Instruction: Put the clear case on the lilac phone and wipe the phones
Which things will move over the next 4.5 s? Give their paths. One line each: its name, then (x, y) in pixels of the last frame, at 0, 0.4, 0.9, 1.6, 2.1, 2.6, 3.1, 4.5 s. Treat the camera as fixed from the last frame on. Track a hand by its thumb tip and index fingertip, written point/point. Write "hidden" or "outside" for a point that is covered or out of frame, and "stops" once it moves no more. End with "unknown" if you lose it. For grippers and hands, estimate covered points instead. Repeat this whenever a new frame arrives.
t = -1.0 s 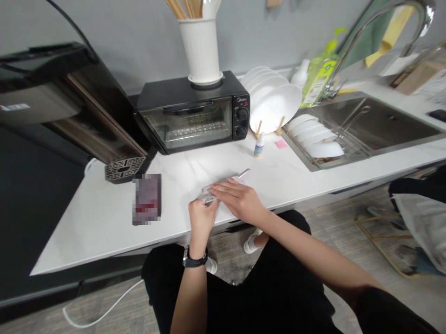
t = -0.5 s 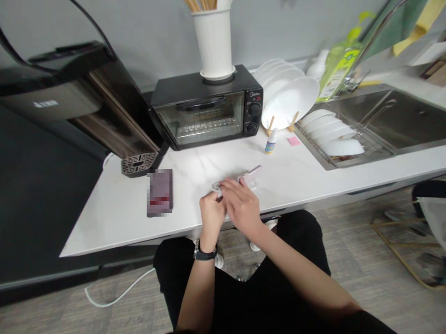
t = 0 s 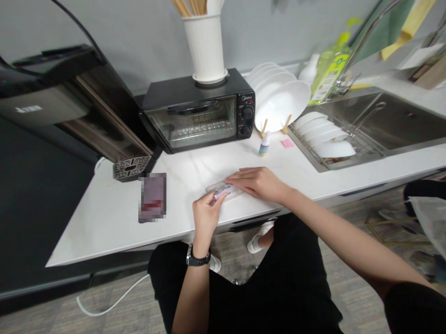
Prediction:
lilac phone with black screen: (229, 189) (233, 185) (231, 186) (232, 186) (220, 185) (226, 178) stops
small grey wiping cloth: (229, 185) (219, 191) (237, 180) (267, 147) (224, 177) (210, 187) (223, 174) (209, 185)
left hand: (224, 198)/(224, 195) (222, 200)/(225, 198) (225, 200)/(227, 192) (225, 200)/(224, 194) (222, 191)/(221, 187) (222, 186)/(225, 184) (224, 183)/(228, 181) (218, 179)/(223, 177)
right hand: (242, 189)/(229, 184) (231, 200)/(220, 188) (249, 186)/(237, 179) (280, 159)/(269, 147) (239, 183)/(228, 169) (227, 193)/(212, 184) (237, 182)/(226, 167) (227, 184)/(212, 176)

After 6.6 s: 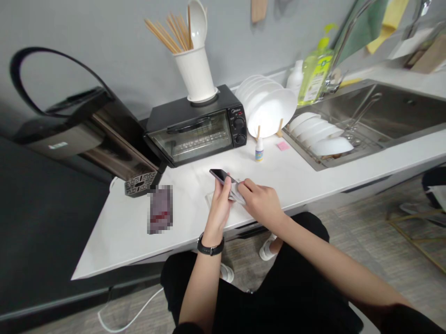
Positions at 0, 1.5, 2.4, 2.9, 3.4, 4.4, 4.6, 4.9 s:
lilac phone with black screen: (226, 182) (222, 191) (222, 196) (222, 197) (226, 193) stops
small grey wiping cloth: (237, 193) (219, 202) (233, 178) (234, 180) (222, 192) (217, 201) (229, 190) (216, 197)
left hand: (229, 183)/(228, 173) (224, 215)/(203, 192) (226, 210)/(204, 190) (227, 210)/(209, 189) (226, 211)/(210, 190) stops
right hand: (242, 198)/(241, 193) (224, 227)/(212, 212) (230, 202)/(231, 181) (233, 207)/(233, 185) (226, 221)/(223, 195) (219, 232)/(214, 205) (232, 215)/(228, 193) (220, 225)/(216, 198)

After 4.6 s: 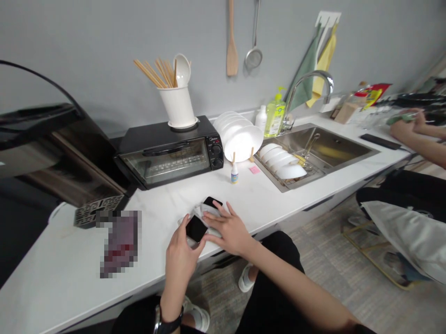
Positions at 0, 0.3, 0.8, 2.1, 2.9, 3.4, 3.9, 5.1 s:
lilac phone with black screen: (203, 220) (203, 218) (197, 223) (196, 223) (192, 228) (195, 226) (191, 223) (205, 225)
small grey wiping cloth: (206, 213) (192, 222) (217, 198) (214, 199) (197, 204) (199, 201) stops
left hand: (203, 237)/(189, 216) (200, 239)/(187, 217) (199, 239)/(183, 218) (198, 243)/(179, 220) (195, 244)/(175, 221) (194, 243)/(177, 217) (182, 238)/(175, 210) (193, 241)/(200, 222)
right hand: (207, 241)/(204, 218) (195, 254)/(191, 224) (207, 226)/(212, 203) (203, 239)/(201, 212) (197, 216)/(192, 199) (214, 217)/(211, 195) (220, 209)/(214, 196) (223, 231)/(215, 208)

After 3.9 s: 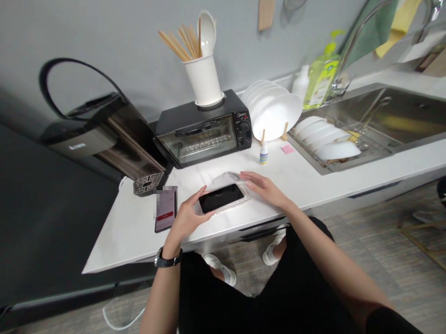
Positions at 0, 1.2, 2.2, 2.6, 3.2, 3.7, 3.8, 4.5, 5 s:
lilac phone with black screen: (221, 198) (234, 201) (228, 204) (234, 197) (232, 193) (228, 197) (231, 193) stops
small grey wiping cloth: (226, 178) (226, 178) (236, 172) (226, 197) (222, 192) (230, 185) (223, 202) (235, 193) (246, 183)
left hand: (214, 210)/(206, 186) (224, 214)/(229, 198) (221, 220)/(210, 196) (231, 214)/(213, 190) (229, 213)/(213, 189) (229, 212)/(213, 189) (229, 213)/(213, 189) (230, 212)/(214, 189) (231, 211)/(216, 188)
right hand: (250, 187)/(243, 175) (252, 208)/(244, 186) (241, 175)/(237, 173) (229, 209)/(227, 192) (222, 217)/(220, 190) (223, 216)/(221, 188) (222, 227)/(219, 197) (235, 215)/(232, 191) (240, 208)/(238, 185)

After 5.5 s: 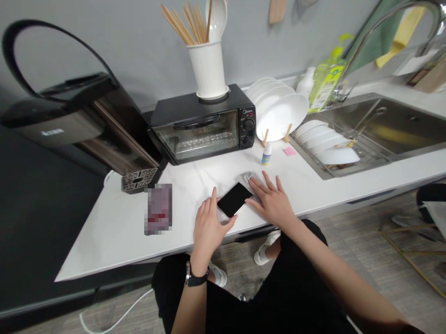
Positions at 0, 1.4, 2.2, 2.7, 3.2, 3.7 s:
small grey wiping cloth: (248, 180) (228, 213) (242, 185) (241, 185) (240, 183) (236, 183)
right hand: (247, 206)/(247, 184) (235, 236)/(231, 208) (240, 209)/(241, 187) (242, 207)/(245, 185) (239, 207)/(242, 185) (236, 207)/(238, 185)

